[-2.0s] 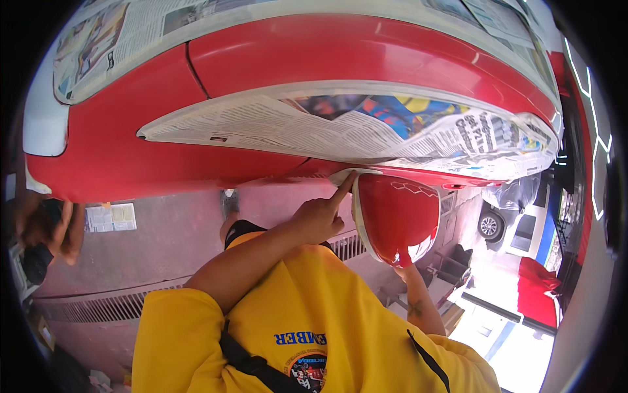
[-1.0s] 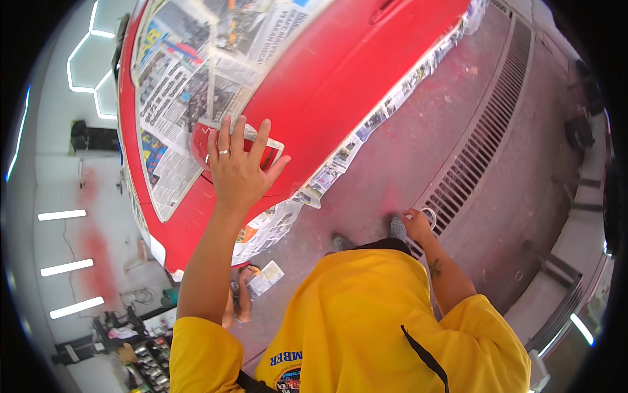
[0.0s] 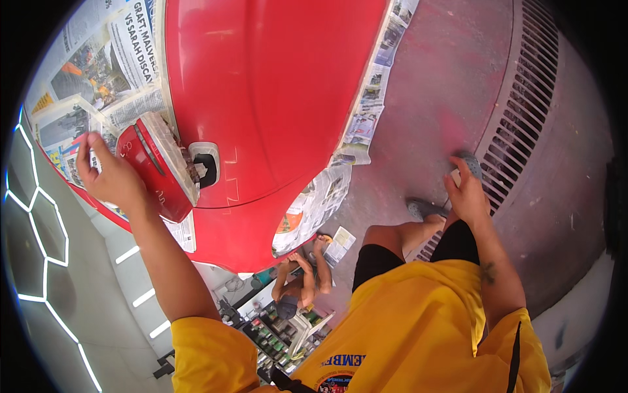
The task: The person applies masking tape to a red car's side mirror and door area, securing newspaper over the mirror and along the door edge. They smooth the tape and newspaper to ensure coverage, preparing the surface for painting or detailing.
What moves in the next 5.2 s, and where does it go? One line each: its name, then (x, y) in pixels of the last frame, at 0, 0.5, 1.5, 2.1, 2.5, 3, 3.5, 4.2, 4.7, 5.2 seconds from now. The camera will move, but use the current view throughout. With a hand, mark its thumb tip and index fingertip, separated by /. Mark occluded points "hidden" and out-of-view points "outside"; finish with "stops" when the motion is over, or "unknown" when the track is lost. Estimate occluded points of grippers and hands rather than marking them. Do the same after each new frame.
roll of masking tape: (456, 178) (429, 164) (389, 146) (356, 130) (310, 157) (286, 177) (309, 163) (282, 258) (232, 265) (243, 235)
strip of masking tape: hidden hidden hidden hidden hidden hidden hidden hidden (229, 246) (234, 222)
left hand: (93, 133)/(86, 133) (232, 177)/(214, 175) (221, 173)/(193, 181) (329, 172)/(320, 169) (301, 193)/(296, 193) (297, 196)/(278, 200) (319, 179)/(300, 174) (273, 253)/(275, 244) (228, 234)/(229, 232) (228, 215)/(226, 214)
right hand: (449, 177)/(454, 159) (379, 152)/(365, 139) (389, 150)/(377, 142) (367, 143)/(364, 138) (325, 169)/(317, 159) (306, 186)/(297, 182) (325, 181)/(313, 176) (285, 277)/(292, 270) (231, 259)/(221, 241) (236, 228)/(230, 206)

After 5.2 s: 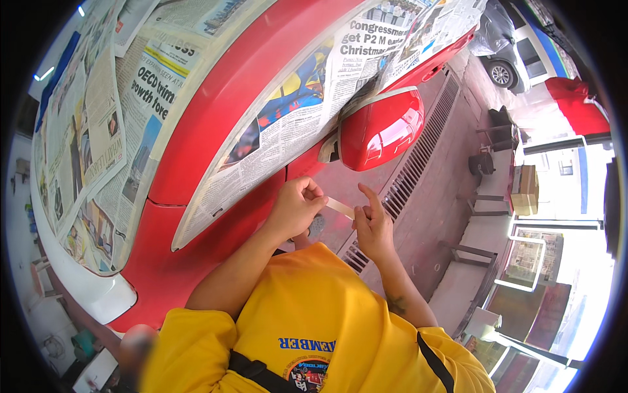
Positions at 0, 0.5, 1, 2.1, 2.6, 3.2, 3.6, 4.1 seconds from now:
roll of masking tape: (361, 218) (374, 224) (328, 215) (329, 186) (330, 185) (331, 184) (331, 184) hidden
strip of masking tape: (339, 207) (327, 215) (326, 188) (329, 152) (330, 151) stops
left hand: (324, 200)/(319, 199) (317, 206)/(313, 205) (324, 168)/(324, 153) (327, 145)/(329, 153) stops
right hand: (359, 210)/(362, 189) (380, 204)/(372, 202) (331, 196)/(327, 198) (333, 161)/(328, 159) (332, 161)/(327, 160) (334, 161)/(327, 160) (334, 164)/(321, 158) (336, 164)/(330, 161)

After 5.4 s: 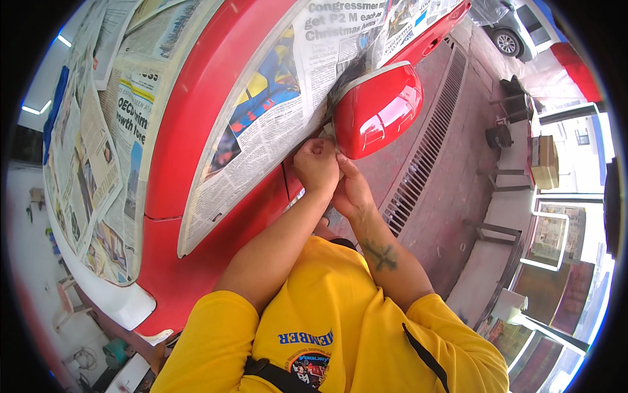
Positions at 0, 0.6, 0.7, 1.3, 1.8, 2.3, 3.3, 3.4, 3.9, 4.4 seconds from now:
roll of masking tape: hidden hidden hidden hidden hidden (363, 160) hidden hidden (459, 139) (473, 109)
left hand: (329, 137)/(330, 145) (327, 132)/(324, 131) (326, 131)/(324, 131) (327, 141)/(322, 138) (332, 150)/(330, 125) (327, 147)/(321, 128) (335, 151)/(326, 123) (336, 152)/(326, 124) (348, 166)/(329, 123) (340, 176)/(329, 130)
right hand: (338, 155)/(330, 150) (338, 155)/(331, 151) (337, 155)/(328, 152) (336, 155)/(329, 153) (339, 156)/(330, 152) (337, 150)/(337, 151) (338, 149)/(356, 141) (336, 148)/(355, 138) (435, 107)/(436, 106) (440, 80)/(444, 72)

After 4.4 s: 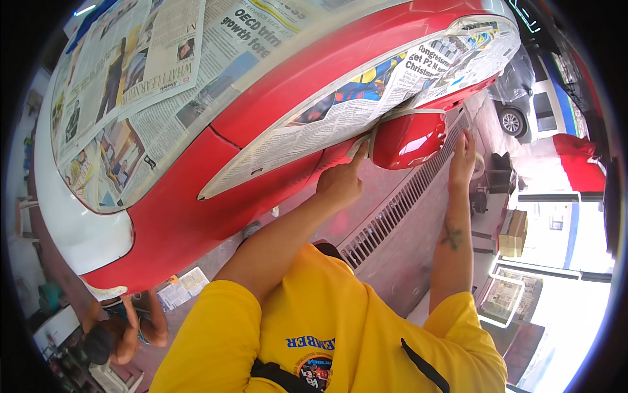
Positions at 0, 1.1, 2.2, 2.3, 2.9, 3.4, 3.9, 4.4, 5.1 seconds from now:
roll of masking tape: (476, 165) (359, 189) (356, 188) (354, 190) (348, 207) (377, 204) (382, 181) (394, 196) hidden
strip of masking tape: hidden hidden hidden hidden hidden (363, 206) (357, 202) (360, 182) (370, 162)
left hand: (355, 183)/(360, 142) (347, 206)/(344, 202) (348, 201)/(349, 192) (347, 202)/(347, 194) (338, 206)/(338, 204) (351, 206)/(347, 206) (341, 203)/(338, 204) (356, 181)/(352, 179) (356, 166)/(357, 163)
right hand: (459, 135)/(462, 130) (357, 203)/(356, 194) (349, 201)/(348, 198) (348, 203)/(347, 199) (345, 223)/(342, 216) (373, 207)/(376, 199) (397, 183)/(404, 176) (360, 183)/(363, 188) (379, 158)/(383, 164)

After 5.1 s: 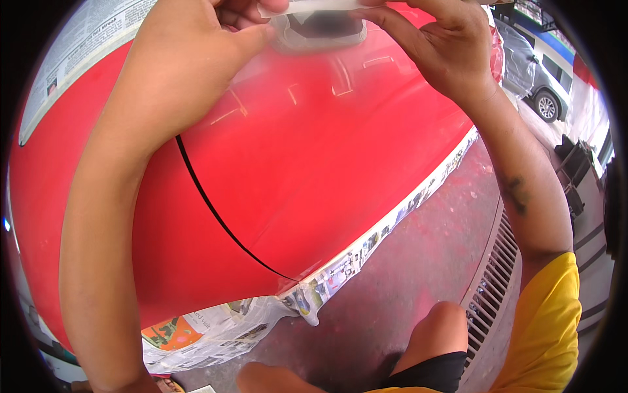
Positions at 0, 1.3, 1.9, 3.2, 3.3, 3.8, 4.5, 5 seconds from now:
roll of masking tape: hidden outside outside (451, 248) (417, 282) (417, 253) (406, 165) (365, 244)
strip of masking tape: (319, 6) outside outside outside outside outside outside outside
left hand: (277, 23)/(274, 15) outside (265, 1)/(259, 5) (325, 16)/outside (330, 5)/outside (306, 23)/(241, 6) (394, 206)/(399, 165) (360, 266)/(354, 249)
right hand: (359, 15)/(365, 4) outside (372, 1)/(376, 5) (404, 272)/(407, 246) (388, 311)/(385, 293) (384, 280)/(383, 252) (396, 208)/(391, 168) (363, 274)/(358, 259)

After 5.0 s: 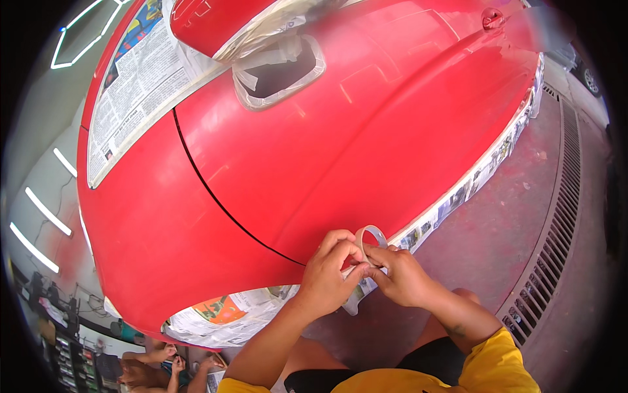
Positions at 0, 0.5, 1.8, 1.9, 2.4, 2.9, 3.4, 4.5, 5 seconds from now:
roll of masking tape: (371, 246) (392, 285) (439, 47) (394, 33) hidden hidden hidden hidden hidden
strip of masking tape: hidden hidden (282, 84) (285, 69) (269, 68) (262, 54) (261, 48) (266, 50) (267, 51)
left hand: (364, 265)/(358, 250) (374, 285)/(375, 280) (235, 91)/(232, 99) (238, 76)/(237, 82) (251, 84)/(243, 73) (238, 76)/(238, 65) (232, 71)/(229, 66) (229, 73)/(232, 63) (239, 91)/(241, 68)
right hand: (368, 272)/(364, 258) (387, 314)/(392, 303) (348, 77)/(345, 57) (331, 61)/(325, 58) (315, 49)/(315, 51) (294, 43)/(301, 39) (299, 36)/(306, 28) (307, 38)/(309, 34) (324, 44)/(320, 42)

